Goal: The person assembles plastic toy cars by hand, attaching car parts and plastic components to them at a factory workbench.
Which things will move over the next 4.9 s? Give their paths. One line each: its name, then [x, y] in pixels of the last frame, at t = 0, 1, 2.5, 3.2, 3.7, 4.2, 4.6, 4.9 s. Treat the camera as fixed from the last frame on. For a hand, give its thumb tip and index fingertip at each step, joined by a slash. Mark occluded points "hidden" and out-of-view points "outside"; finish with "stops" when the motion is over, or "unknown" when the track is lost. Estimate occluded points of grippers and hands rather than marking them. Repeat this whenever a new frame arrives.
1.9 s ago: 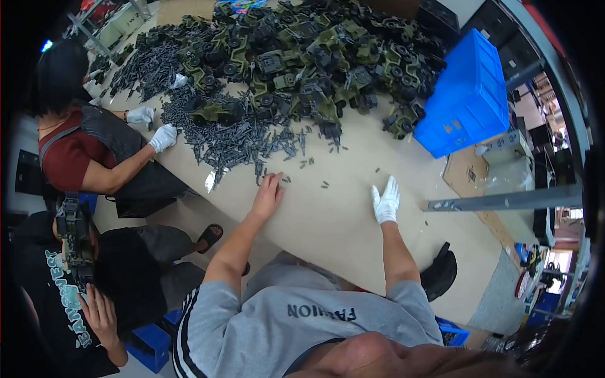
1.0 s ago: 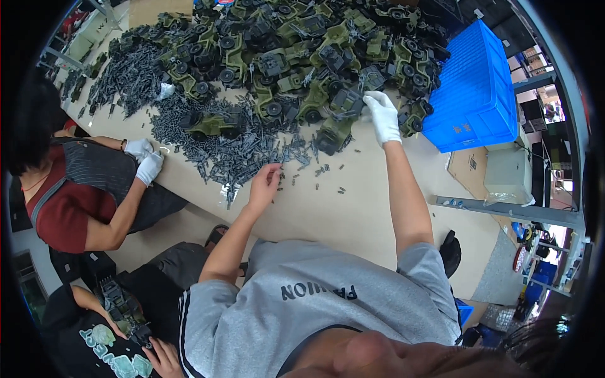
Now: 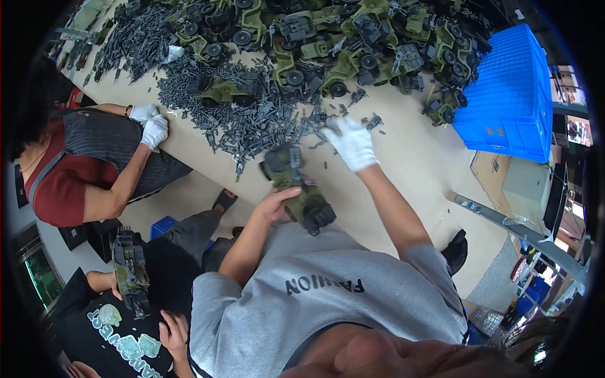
green toy military car: [298, 187] [312, 196] [432, 206] stops
green toy military car: [342, 71] [342, 71] [342, 71] [314, 151] [233, 163] [311, 170] [333, 199] [338, 199]
gray plastic toy gun: [321, 138] [355, 239] [435, 225] [435, 225] hidden hidden hidden hidden
gray plastic toy gun: hidden hidden hidden hidden [348, 117] [375, 217] [372, 274] [346, 272]
left hand: [300, 191]/[312, 181] [308, 184]/[319, 183] [363, 173]/[368, 166] [275, 127]/[296, 121] [223, 151]/[250, 151] [323, 169]/[340, 173] [350, 211]/[358, 214] [352, 222]/[358, 216]
right hand: [324, 138]/[334, 128] [364, 207]/[336, 208] [401, 167]/[413, 161] [325, 153]/[322, 145] [344, 133]/[343, 126] [392, 212]/[372, 208] [389, 253]/[366, 246] [373, 258]/[353, 240]

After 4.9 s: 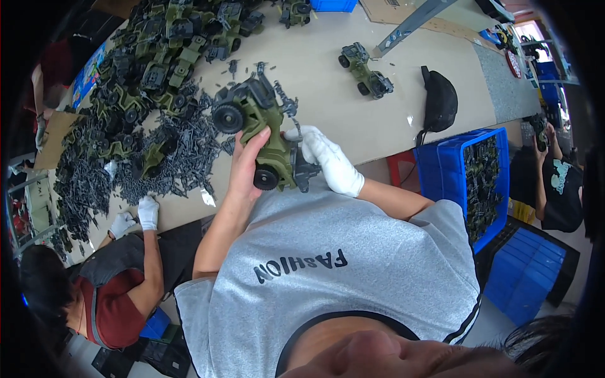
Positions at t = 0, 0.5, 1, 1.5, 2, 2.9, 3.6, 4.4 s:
green toy military car: [265, 132] [263, 143] [322, 87] [324, 80] stops
green toy military car: [170, 99] [170, 99] [170, 99] [171, 103] [156, 107] [212, 127] [226, 137] [209, 132]
gray plastic toy gun: hidden hidden hidden hidden [251, 87] [236, 88] [302, 143] [305, 156]
left hand: [261, 128]/[269, 122] [263, 141]/[259, 130] [272, 142]/[273, 137] [193, 113]/[176, 96] [138, 133]/[153, 116] [161, 180]/[190, 150] [206, 139]/[220, 121] [243, 136]/[238, 126]
right hand: [310, 134]/[290, 142] [309, 131]/[287, 134] [338, 95]/[349, 84] [226, 105]/[226, 102] [248, 92]/[249, 86] [236, 94]/[227, 106] [291, 108]/[288, 138] [295, 106]/[272, 124]

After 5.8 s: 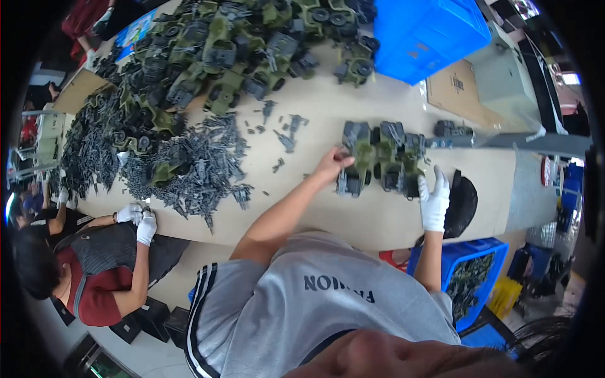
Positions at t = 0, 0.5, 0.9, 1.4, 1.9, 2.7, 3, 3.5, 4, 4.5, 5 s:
green toy military car: [279, 59] [280, 61] [265, 67] [256, 164] [212, 205] [228, 234] [229, 242] [234, 252] [337, 215] [315, 205] [315, 205]
gray plastic toy gun: hidden hidden hidden hidden [290, 117] [276, 247] [287, 256] [296, 269] hidden hidden hidden
left hand: [355, 160]/[346, 151] [260, 188]/[265, 181] [260, 209]/[259, 190] [230, 179]/[244, 155] [194, 199]/[212, 190] [223, 233]/[225, 219] [232, 243]/[229, 224] [246, 257]/[238, 233] [343, 219]/[340, 209] [311, 186]/[318, 171] [279, 191]/[283, 174]
right hand: [420, 177]/[429, 167] [266, 50]/[305, 37] [263, 60]/[291, 45] [266, 148]/[263, 126] [290, 126]/[286, 117] [276, 231]/[268, 230] [288, 215]/[268, 226] [291, 232]/[274, 233] [372, 215]/[367, 209] [302, 113]/[311, 102] [266, 120]/[257, 113]

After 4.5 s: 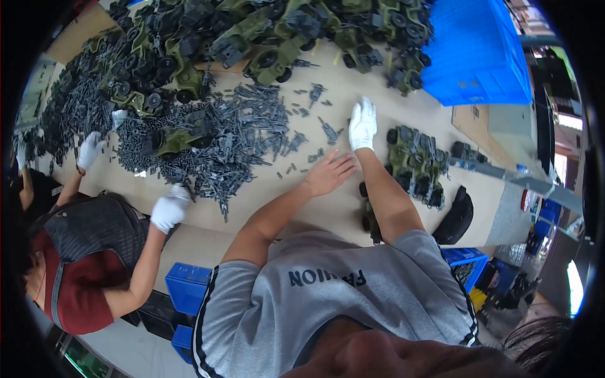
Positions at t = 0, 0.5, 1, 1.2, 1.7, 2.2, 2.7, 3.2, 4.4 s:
gray plastic toy gun: [304, 63] [304, 63] [299, 70] [303, 97] [306, 154] [325, 169] hidden hidden hidden
left hand: [344, 179]/[355, 166] [314, 179]/[322, 162] [329, 174]/[335, 154] [301, 183]/[307, 164] [265, 180]/[273, 169] [275, 170]/[275, 162] [269, 183]/[275, 172] [269, 182]/[270, 173] unknown
right hand: [356, 106]/[363, 97] [316, 102]/[309, 92] [297, 73]/[305, 64] [301, 104]/[312, 95] [310, 136]/[298, 142] [321, 159]/[320, 162] [296, 131]/[300, 123] [299, 152]/[306, 144] [308, 66]/[315, 70]

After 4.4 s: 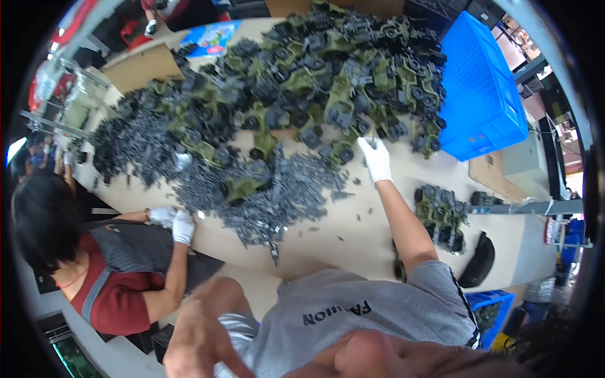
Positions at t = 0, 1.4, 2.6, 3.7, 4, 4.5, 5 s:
green toy military car: [400, 260] [400, 260] [400, 260] [413, 209] stops
green toy military car: [346, 144] [338, 222] [353, 286] [385, 200] [382, 204] [390, 199] [390, 199]
green toy military car: [427, 134] [427, 134] [427, 134] [427, 134] [427, 134] [433, 140] [402, 203]
gray plastic toy gun: hidden [397, 249] [380, 303] hidden hidden hidden hidden
left hand: outside [331, 235]/[348, 226] [353, 287]/[349, 270] [376, 193]/[375, 190] [373, 200]/[365, 188] [346, 211]/[357, 197] [359, 206]/[368, 194]
right hand: [358, 139]/[361, 142] [399, 230]/[388, 246] [390, 278]/[364, 273] [406, 231]/[420, 220] [436, 186]/[444, 177] [426, 154]/[444, 145] [430, 223]/[409, 206]

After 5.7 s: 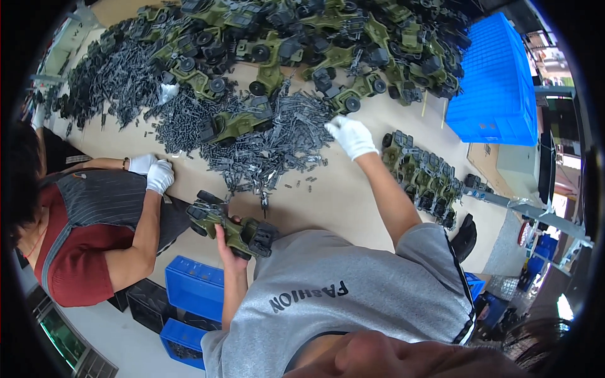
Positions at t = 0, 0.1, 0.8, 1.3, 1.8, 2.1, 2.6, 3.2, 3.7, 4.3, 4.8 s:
green toy military car: [447, 198] [447, 198] [447, 198] [447, 198] [447, 198] [447, 198] [447, 198] [463, 183] [478, 165] [478, 165] hidden
green toy military car: [435, 187] [435, 187] [435, 187] [435, 187] [435, 187] [435, 187] [435, 187] [440, 190] [449, 165] [469, 148] hidden
green toy military car: [423, 178] [423, 178] [423, 178] [423, 178] [423, 178] [423, 178] [423, 178] [423, 178] [434, 155] [445, 148] [457, 141]
green toy military car: [410, 168] [410, 168] [410, 168] [410, 168] [410, 168] [410, 168] [410, 168] [410, 168] [425, 161] [439, 143] [439, 143]
green toy military car: [396, 159] [396, 159] [396, 159] [396, 159] [396, 159] [396, 159] [396, 159] [396, 159] [403, 144] [417, 133] [417, 133]
green toy military car: [232, 227] [231, 224] [307, 203] [342, 231] [356, 241] [354, 242] [366, 190] [387, 145] [388, 135] [403, 121] [404, 122]
green toy military car: hidden hidden hidden hidden hidden hidden hidden [451, 79] [451, 79] [445, 61] outside
gray plastic toy gun: hidden [321, 138] [363, 225] [378, 251] [378, 260] [374, 261] [363, 218] [362, 161] [360, 149] hidden hidden
left hand: [215, 225]/[230, 209] [215, 222]/[229, 207] [292, 185]/[302, 182] [333, 211]/[340, 207] [353, 227]/[351, 215] [350, 229]/[348, 217] [357, 175]/[357, 173] [378, 143]/[363, 133] [380, 135]/[367, 125] [393, 124]/[380, 121] [362, 151]/[367, 144]
right hand: [325, 127]/[332, 124] [320, 136]/[328, 130] [372, 197]/[355, 215] [383, 235]/[365, 242] [387, 231]/[361, 237] [385, 239]/[359, 245] [409, 213]/[416, 202] [452, 193]/[457, 190] [433, 184]/[444, 183] [436, 77]/[455, 71] [468, 97]/[473, 93]

